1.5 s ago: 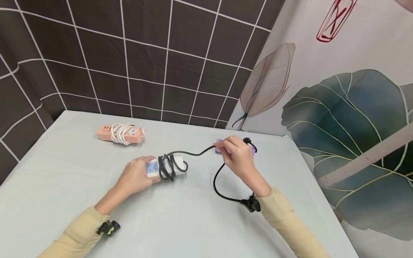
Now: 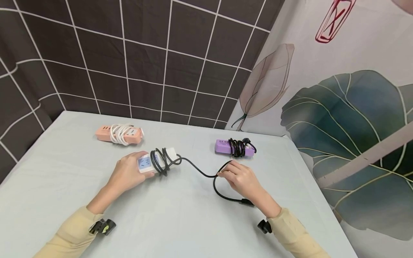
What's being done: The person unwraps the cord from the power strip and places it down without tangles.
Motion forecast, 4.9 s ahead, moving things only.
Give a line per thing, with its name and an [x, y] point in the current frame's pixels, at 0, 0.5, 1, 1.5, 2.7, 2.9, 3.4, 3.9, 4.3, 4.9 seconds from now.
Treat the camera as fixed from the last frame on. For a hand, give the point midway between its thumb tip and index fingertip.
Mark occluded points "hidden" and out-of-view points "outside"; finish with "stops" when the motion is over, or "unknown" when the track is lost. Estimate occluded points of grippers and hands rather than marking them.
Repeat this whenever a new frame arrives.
right hand: [224, 174] [226, 176] [226, 183] [216, 177] [188, 168] [190, 164] [194, 157] [197, 151] [197, 146] [202, 146]

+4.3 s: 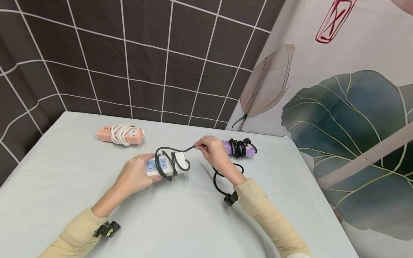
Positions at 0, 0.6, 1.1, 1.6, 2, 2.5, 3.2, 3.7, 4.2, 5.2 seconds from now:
white and blue power strip with black cord: [166, 165] [165, 165] [164, 163] [162, 161] [160, 158] [158, 157] [158, 156] [159, 157] [161, 157] [162, 156]
left hand: [157, 166] [158, 166] [157, 164] [154, 162] [152, 161] [150, 159] [150, 159] [151, 159] stops
right hand: [197, 146] [202, 146] [210, 151] [219, 161] [222, 170] [224, 182] [226, 187] [217, 187] [195, 171] [180, 176]

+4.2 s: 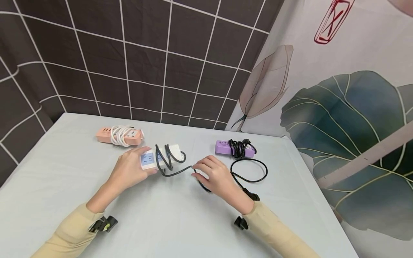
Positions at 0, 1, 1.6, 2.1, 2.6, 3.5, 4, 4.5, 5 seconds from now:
white and blue power strip with black cord: [160, 158] [161, 157] [161, 156] [163, 159] [165, 163] [163, 166] [159, 164] [157, 161] [155, 160]
right hand: [194, 172] [179, 177] [185, 167] [190, 161] [191, 156] [197, 150] [206, 155] [213, 168] [217, 179]

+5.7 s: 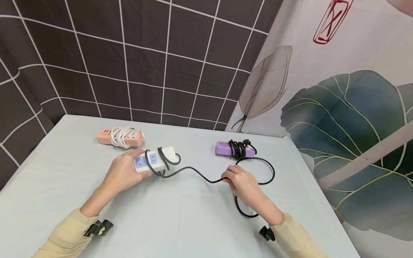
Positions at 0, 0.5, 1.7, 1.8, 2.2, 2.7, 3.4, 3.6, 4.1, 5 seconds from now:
white and blue power strip with black cord: [156, 160] [157, 159] [162, 158] [162, 158] [162, 158] [163, 163] [163, 165] [162, 165] [159, 165] [153, 160]
left hand: [148, 162] [149, 161] [154, 161] [154, 161] [154, 162] [155, 165] [155, 168] [154, 168] [150, 167] [144, 161]
right hand: [225, 180] [219, 180] [180, 182] [179, 183] [183, 179] [191, 169] [199, 157] [202, 156] [210, 158] [221, 180]

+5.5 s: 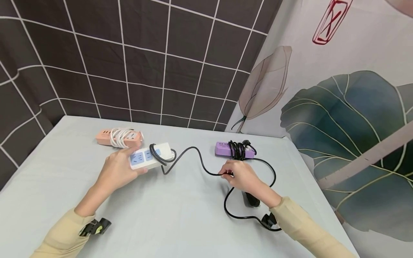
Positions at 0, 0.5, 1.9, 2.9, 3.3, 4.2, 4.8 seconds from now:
white and blue power strip with black cord: [151, 156] [154, 157] [156, 159] [155, 157] [155, 157] [158, 164] [154, 165]
left hand: [143, 158] [144, 158] [148, 161] [146, 159] [147, 160] [151, 166] [147, 167]
right hand: [224, 177] [219, 172] [187, 161] [186, 172] [189, 169] [199, 152] [209, 160]

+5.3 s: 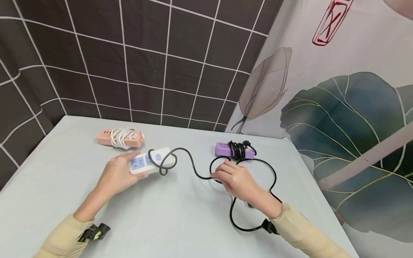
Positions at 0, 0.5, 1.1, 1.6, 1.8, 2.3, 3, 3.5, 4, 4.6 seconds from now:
white and blue power strip with black cord: [151, 161] [149, 157] [159, 160] [167, 171] [165, 174] [150, 176] [128, 171] [104, 172] [83, 178] [80, 180]
left hand: [143, 164] [142, 160] [153, 164] [161, 173] [158, 176] [142, 177] [120, 174] [94, 176] [73, 181] [69, 185]
right hand: [216, 177] [214, 185] [212, 176] [215, 167] [218, 163] [225, 159] [236, 166] [226, 180] [214, 180] [205, 178]

